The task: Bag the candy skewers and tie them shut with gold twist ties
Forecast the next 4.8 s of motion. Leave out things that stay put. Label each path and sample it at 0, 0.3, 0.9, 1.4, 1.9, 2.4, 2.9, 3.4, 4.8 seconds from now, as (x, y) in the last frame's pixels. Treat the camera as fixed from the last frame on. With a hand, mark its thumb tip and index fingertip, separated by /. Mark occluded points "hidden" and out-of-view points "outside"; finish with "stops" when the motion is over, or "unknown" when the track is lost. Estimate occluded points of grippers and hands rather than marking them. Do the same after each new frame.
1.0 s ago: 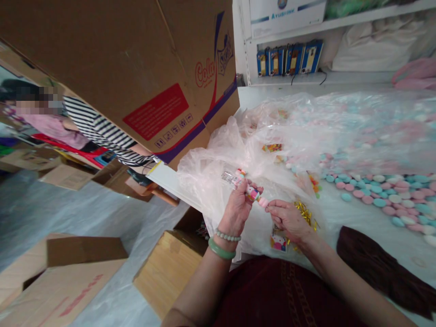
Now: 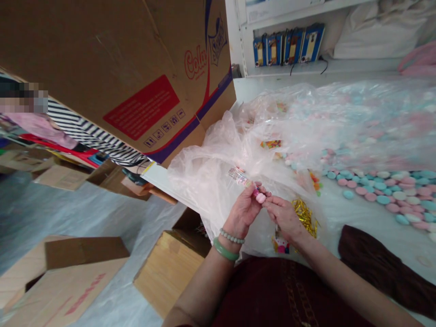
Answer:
left hand: (253, 180)/(258, 185) (245, 176)/(249, 180) (237, 175)/(240, 176) (240, 175)/(241, 174) (239, 173)/(242, 174) (249, 177)/(249, 179) (242, 175)/(245, 177) (251, 175)/(257, 181) (237, 175)/(239, 176)

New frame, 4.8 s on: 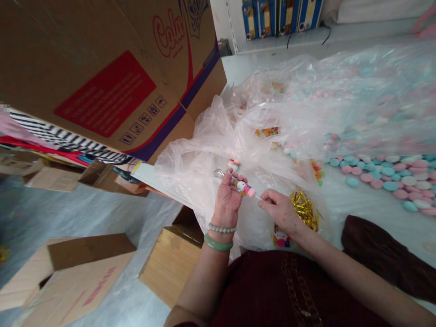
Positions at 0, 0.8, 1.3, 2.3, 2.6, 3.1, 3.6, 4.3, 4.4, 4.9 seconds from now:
candy skewer in a printed clear bag: (238, 185) (240, 182) (241, 183) (240, 181) (240, 178) (247, 172) (240, 178) (244, 177) (246, 179) (238, 176)
left hand: (231, 170)/(232, 171) (236, 168)/(236, 168) (240, 168)/(242, 173) (238, 171)/(240, 174) (242, 171)/(244, 176) (248, 172)/(256, 176) (243, 166)/(243, 171) (254, 174)/(255, 181) (245, 170)/(248, 175) (240, 167)/(243, 174)
right hand: (259, 202)/(263, 206) (260, 199)/(263, 200) (258, 200)/(260, 201) (261, 201)/(262, 202) (260, 200)/(262, 202) (260, 192)/(260, 198) (258, 197)/(259, 202) (255, 193)/(260, 197) (257, 196)/(259, 199) (250, 197)/(254, 202)

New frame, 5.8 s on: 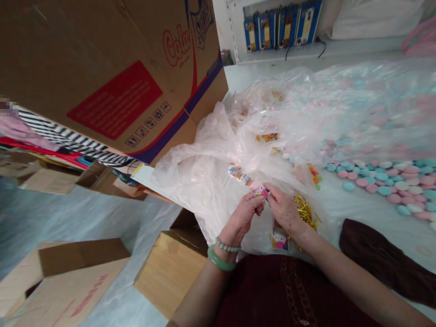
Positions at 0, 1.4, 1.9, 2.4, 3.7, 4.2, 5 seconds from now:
candy skewer in a printed clear bag: (249, 182) hidden hidden (179, 251) (272, 190) (269, 193) (278, 197)

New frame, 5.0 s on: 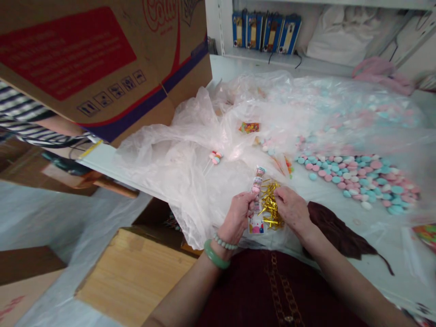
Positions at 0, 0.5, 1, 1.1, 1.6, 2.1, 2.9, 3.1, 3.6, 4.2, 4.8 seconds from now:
candy skewer in a printed clear bag: (258, 183) (265, 182) (266, 180) (268, 179) (285, 196) (262, 204) (223, 219) (232, 238) (213, 245) hidden hidden
gold twist tie: (275, 193) (263, 195) (263, 195) (263, 194) (272, 209) hidden hidden hidden hidden hidden hidden
clear candy bag with cartoon print: (257, 221) (257, 221) (257, 221) (257, 221) (257, 221) (257, 221) (257, 221) (257, 221) (257, 221) (257, 221) (266, 201)
left hand: (259, 191)/(256, 201) (266, 194)/(262, 207) (266, 191)/(262, 203) (267, 191)/(262, 201) (274, 204)/(272, 213) (254, 209)/(253, 216) (234, 201)/(251, 216) (244, 229)/(250, 232) (202, 241)/(205, 239) (168, 210)/(161, 207) (262, 202)/(261, 206)
right hand: (278, 197)/(274, 200) (267, 198)/(261, 198) (266, 196)/(262, 198) (265, 196)/(265, 201) (271, 214)/(263, 200) (265, 210)/(262, 217) (243, 214)/(245, 216) (241, 217)/(244, 222) (226, 245)/(229, 252) (273, 200)/(270, 191) (273, 194)/(270, 186)

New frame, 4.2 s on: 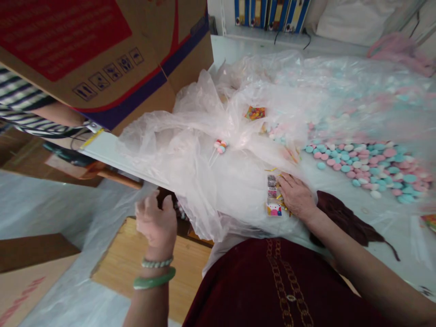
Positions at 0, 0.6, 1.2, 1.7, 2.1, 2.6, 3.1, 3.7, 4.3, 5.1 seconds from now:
clear candy bag with cartoon print: (274, 195) (276, 187) (254, 181) (240, 186) (241, 183) (242, 179) (242, 177) (251, 171) (246, 171) (221, 168)
left hand: (175, 198)/(167, 195) (269, 190)/(267, 194) (254, 179)/(252, 184) (248, 177)/(249, 187) (246, 176)/(248, 181) (250, 174)/(248, 177) (246, 171)/(245, 176) (238, 164)/(242, 174) (248, 168)/(247, 179) (239, 172)/(239, 174)
right hand: (280, 188)/(277, 179) (280, 183)/(276, 175) (279, 189)/(273, 187) (265, 187)/(268, 193) (283, 182)/(285, 187) (256, 184)/(261, 193) (254, 180)/(260, 187) (262, 173)/(265, 184) (255, 178)/(259, 183) (239, 177)/(243, 179)

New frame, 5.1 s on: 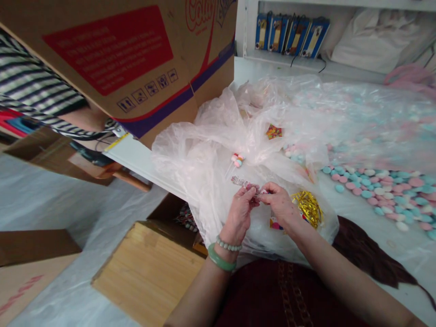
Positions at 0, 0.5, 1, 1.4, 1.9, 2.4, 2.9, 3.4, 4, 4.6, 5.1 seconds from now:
clear candy bag with cartoon print: (249, 188) (250, 191) (252, 191) (234, 189) (220, 194) (221, 194) (253, 194) (244, 192) (241, 176) (249, 175) (256, 173)
pastel marshmallow candy skewer: (239, 161) (239, 161) (239, 161) (239, 161) (239, 162) (268, 156) (263, 176) (267, 178) (281, 183) (280, 189) (272, 190)
left hand: (259, 189)/(257, 191) (258, 187)/(254, 190) (254, 184)/(254, 191) (239, 184)/(238, 191) (224, 188)/(223, 193) (225, 188)/(223, 193) (260, 193)/(261, 191) (245, 188)/(246, 189) (243, 174)/(244, 175) (252, 171)/(253, 174) (265, 177)/(263, 176)
right hand: (258, 195)/(262, 197) (262, 195)/(261, 198) (263, 190)/(264, 199) (248, 189)/(253, 200) (232, 174)/(234, 177) (288, 160)/(284, 163) (277, 188)/(276, 193) (285, 188)/(283, 193) (300, 203)/(301, 206) (306, 204)/(298, 210) (286, 210)/(288, 215)

